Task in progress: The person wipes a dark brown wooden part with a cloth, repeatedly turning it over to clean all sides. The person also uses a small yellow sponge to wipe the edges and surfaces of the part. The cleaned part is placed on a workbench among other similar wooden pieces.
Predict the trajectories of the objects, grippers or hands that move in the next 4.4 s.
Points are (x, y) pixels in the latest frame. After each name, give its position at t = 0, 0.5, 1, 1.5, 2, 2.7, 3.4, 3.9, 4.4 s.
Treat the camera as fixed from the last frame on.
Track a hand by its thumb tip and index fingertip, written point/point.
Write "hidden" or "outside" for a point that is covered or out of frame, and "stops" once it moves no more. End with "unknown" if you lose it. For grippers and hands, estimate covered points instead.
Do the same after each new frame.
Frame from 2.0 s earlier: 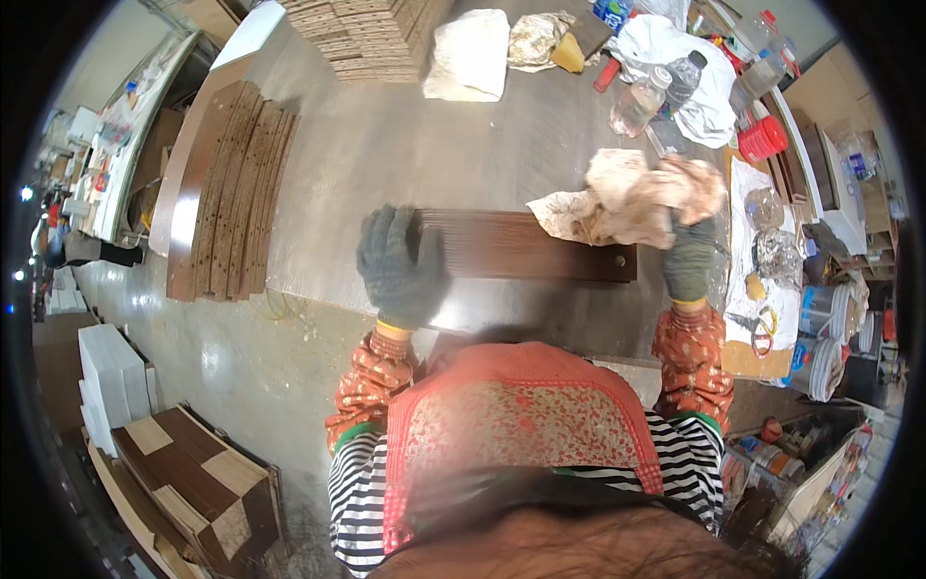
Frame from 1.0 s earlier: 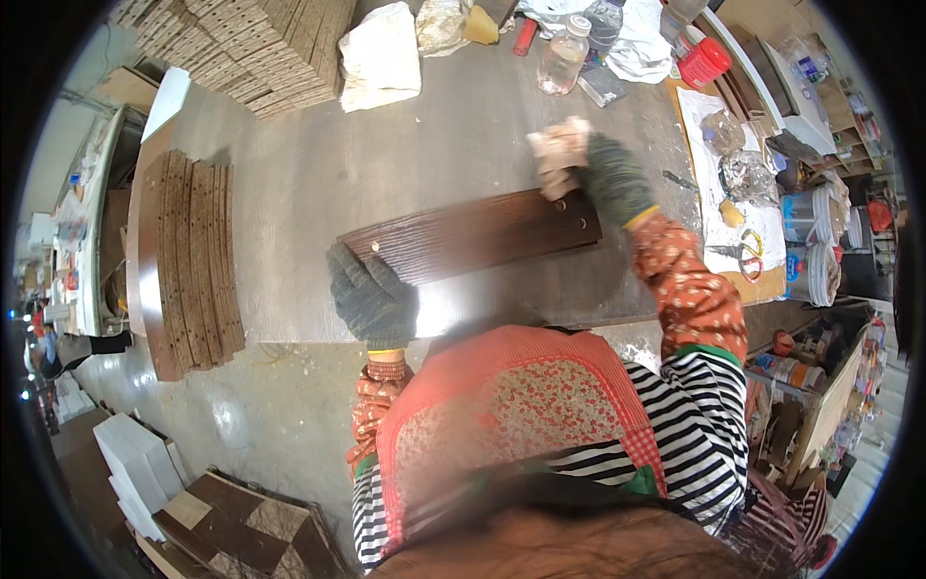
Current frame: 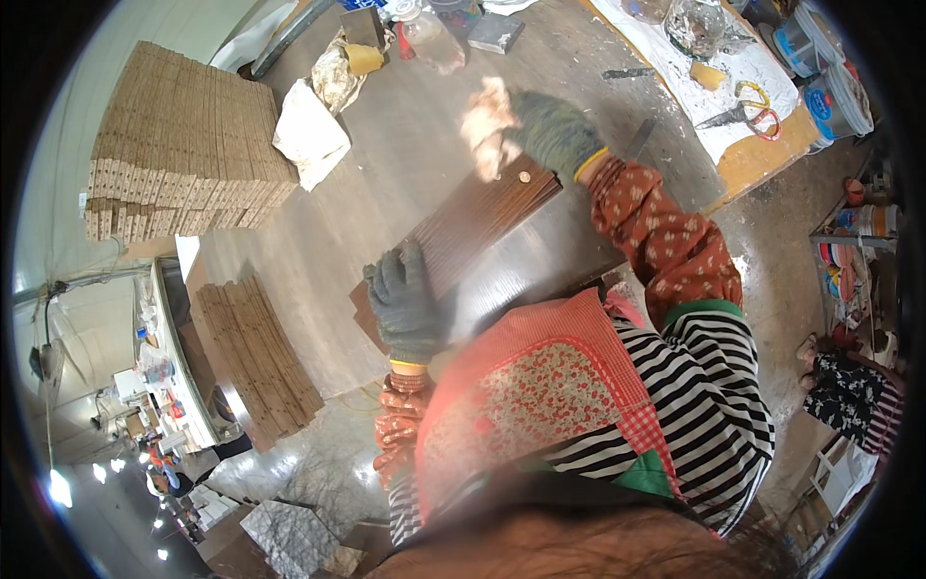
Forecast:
stained beige wiping cloth: (489, 127) (442, 266) (552, 136) (492, 186) (456, 127) (558, 114) (441, 285) (424, 269) (492, 180)
dark brown wooden board: (457, 236) (459, 212) (444, 227) (443, 246) (461, 230) (457, 232) (443, 223) (434, 230) (408, 270)
left hand: (452, 283)/(408, 239) (433, 289)/(410, 252) (439, 281)/(405, 243) (496, 251)/(453, 186) (491, 250)/(458, 188) (496, 247)/(460, 185) (409, 330)/(393, 291) (408, 323)/(393, 288) (384, 335)/(371, 308)
right hand: (501, 129)/(504, 95) (443, 287)/(413, 272) (556, 134)/(545, 99) (499, 183)/(489, 153) (482, 125)/(493, 109) (572, 128)/(582, 95) (461, 294)/(418, 279) (446, 269)/(400, 257) (485, 184)/(454, 156)

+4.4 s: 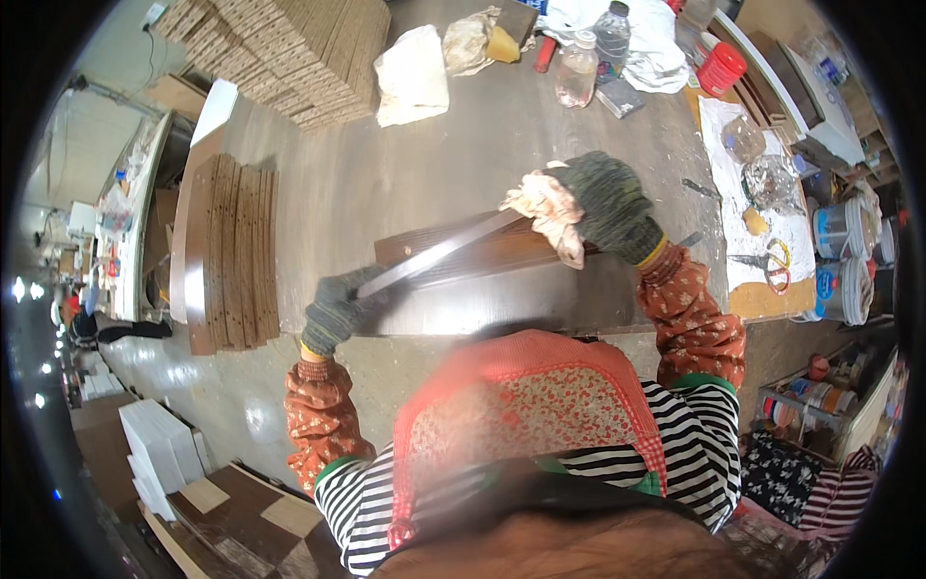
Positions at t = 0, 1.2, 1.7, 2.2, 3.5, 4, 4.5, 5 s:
stained beige wiping cloth: (548, 211) (654, 188) (504, 215) (619, 175) (671, 178) stops
dark brown wooden board: (449, 249) (476, 224) (454, 273) (486, 259) (464, 259) (474, 241) (464, 239) (462, 250)
small yellow sanding sponge: (755, 221) (755, 221) (755, 221) (755, 221) (746, 217) (655, 222) (447, 249) (457, 211)
left hand: (388, 297)/(385, 265) (375, 272)/(376, 261) (389, 311)/(407, 298) (399, 328)/(409, 311) (425, 317)/(420, 297) (423, 346)/(403, 317) (405, 373)/(395, 348) (398, 388)/(393, 367)
right hand: (557, 212)/(548, 175) (662, 194)/(685, 178) (491, 232)/(499, 201) (619, 183)/(628, 175) (740, 221)/(756, 205) (716, 172)/(722, 156) (468, 272)/(438, 259) (474, 233)/(451, 221)

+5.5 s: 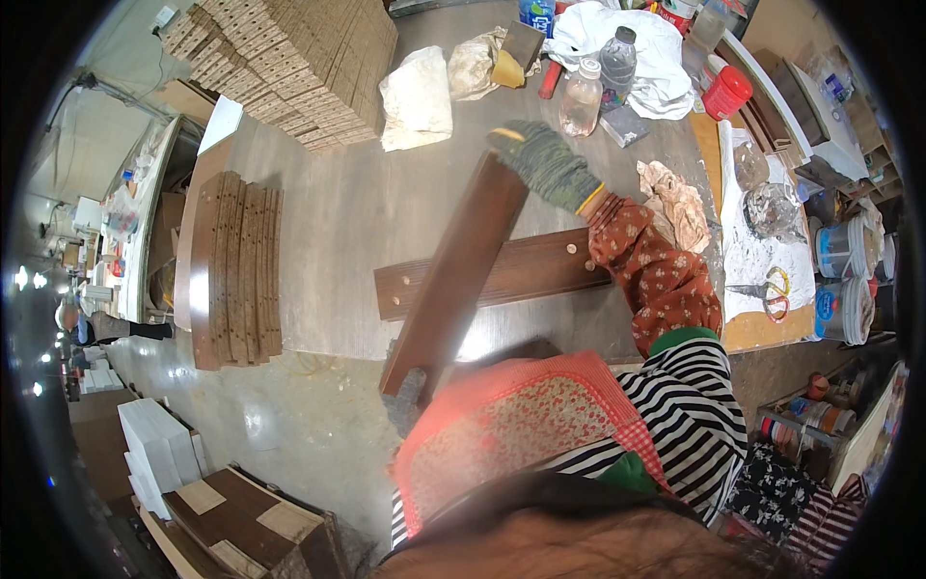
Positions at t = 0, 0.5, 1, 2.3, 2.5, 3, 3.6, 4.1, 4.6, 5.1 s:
dark brown wooden board: (457, 271) (448, 274) (439, 278) (398, 250) (428, 272) (486, 283) (513, 263) (491, 246) (484, 247) (470, 255)
small yellow sanding sponge: (505, 136) (542, 167) (504, 154) (440, 197) (513, 125) (605, 236) (601, 339) (595, 312) (555, 304) (598, 259)
left hand: (398, 394)/(399, 376) (399, 385)/(403, 369) (401, 375)/(408, 361) (378, 363)/(385, 347) (370, 374)/(371, 363) (368, 309)/(370, 292) (445, 196)/(426, 152) (472, 365)/(478, 350) (462, 324)/(476, 300) (443, 359)/(444, 327)
right hand: (507, 161)/(491, 143) (536, 186)/(525, 170) (496, 178)/(490, 159) (456, 238)/(433, 221) (524, 149)/(514, 122) (616, 236)/(605, 214) (604, 337)/(597, 308) (607, 314)/(593, 289) (572, 300)/(559, 276) (617, 259)/(611, 227)

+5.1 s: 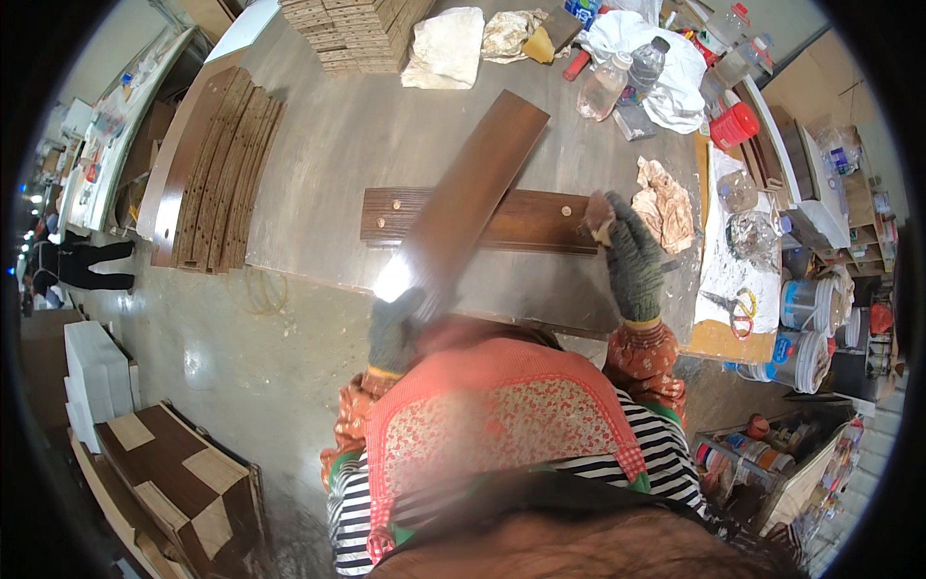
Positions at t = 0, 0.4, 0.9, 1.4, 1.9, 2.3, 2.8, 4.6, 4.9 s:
dark brown wooden board: (464, 198) (442, 244) (450, 241) (432, 247) (432, 240) (431, 241) (421, 212) (506, 221) (498, 213)
small yellow sanding sponge: (599, 217) (496, 206) (533, 103) (501, 132) (518, 112) (559, 176) (440, 224) (610, 232) (534, 228)
left hand: (415, 296)/(420, 267) (379, 326)/(387, 303) (378, 320)/(387, 302) (356, 308)/(366, 294) (349, 309)/(361, 297) (348, 314)/(360, 303) (340, 300)/(350, 289) (428, 246)/(444, 192) (424, 244)/(441, 189)
right hand: (610, 230)/(610, 199) (505, 214)/(499, 184) (527, 112)/(526, 92) (502, 156)/(490, 134) (511, 122)/(510, 101) (560, 191)/(552, 167) (443, 243)/(432, 223) (601, 249)/(614, 219) (535, 256)/(533, 227)

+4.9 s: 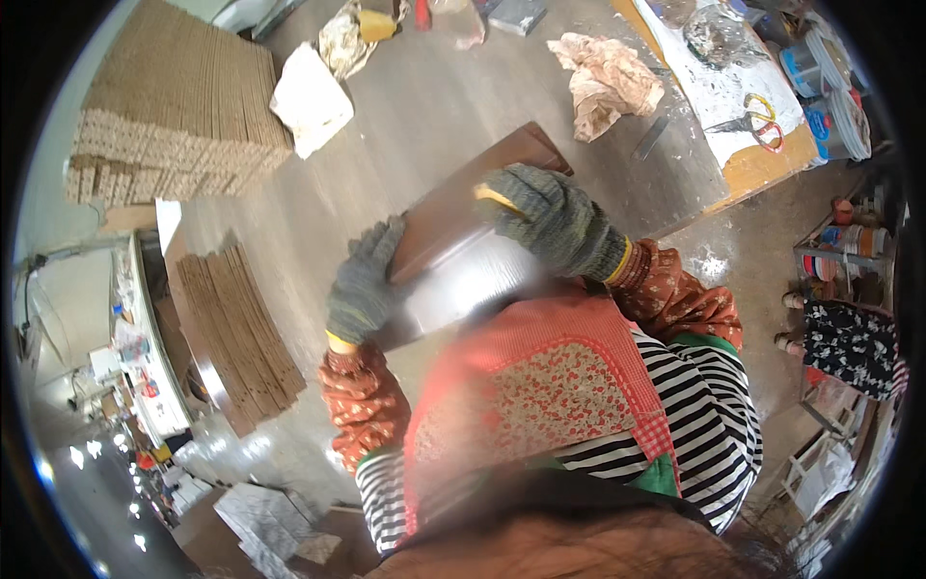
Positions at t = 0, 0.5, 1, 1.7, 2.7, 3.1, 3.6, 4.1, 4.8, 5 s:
stained beige wiping cloth: (606, 83) (606, 83) (593, 62) (539, 115) (476, 186) (331, 279) (344, 270) (343, 275) (352, 287) (316, 342)
dark brown wooden board: (460, 200) (472, 198) (466, 199) (465, 213) (427, 235) (429, 239) (430, 237) (428, 239) stops
small yellow sanding sponge: (492, 198) (684, 81) (714, 68) stops
left hand: (419, 274)/(396, 220) (437, 277)/(399, 217) (448, 264)/(405, 195) (476, 252)/(433, 186) (503, 207)/(466, 164) (347, 291)/(333, 285) (352, 283)/(332, 275) (348, 286)/(330, 284) (368, 290)/(344, 288) (321, 343)/(315, 348)
right hand: (513, 222)/(488, 201) (666, 95)/(682, 70) (584, 84)/(595, 54) (545, 149)/(535, 103) (497, 191)/(471, 157) (511, 225)/(467, 143) (504, 228)/(461, 153) (507, 228)/(460, 153) (501, 226)/(457, 154) (495, 224)/(455, 154)

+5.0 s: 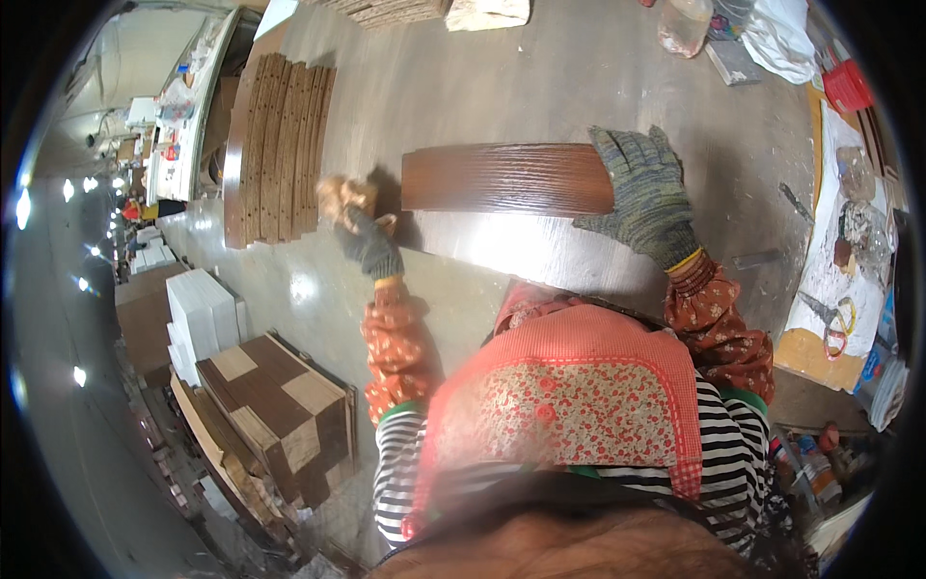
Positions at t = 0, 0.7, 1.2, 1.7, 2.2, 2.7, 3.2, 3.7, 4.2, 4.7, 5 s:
stained beige wiping cloth: (352, 200) (327, 193) (452, 83) (416, 291) (344, 103) (354, 222) (700, 195) (474, 198) (485, 194) (475, 202) (530, 192)
dark brown wooden board: (515, 177) (514, 178) (512, 175) (516, 177) (522, 178) (514, 180) (562, 172) (580, 172) stops
dark brown wooden board: hidden hidden hidden hidden (519, 212) (507, 208) (544, 205) (578, 204) (583, 208) (582, 208) (592, 199)
left hand: (356, 204)/(347, 204) (356, 196)/(336, 188) (458, 106)/(448, 80) (404, 305)/(415, 269) (347, 122)/(337, 99) (348, 241)/(341, 219) (448, 175)/(452, 133) (460, 145)/(478, 136) (461, 157)/(480, 143) (461, 157)/(473, 148) (456, 151)/(476, 137)
right hand: (585, 214)/(599, 130) (585, 217)/(596, 132) (585, 222)/(606, 133) (599, 219)/(609, 135) (602, 219)/(615, 136) (598, 203)/(596, 139) (659, 230)/(698, 172) (467, 214)/(461, 191) (479, 210)/(476, 187) (475, 213)/(472, 183) (539, 215)/(541, 180)

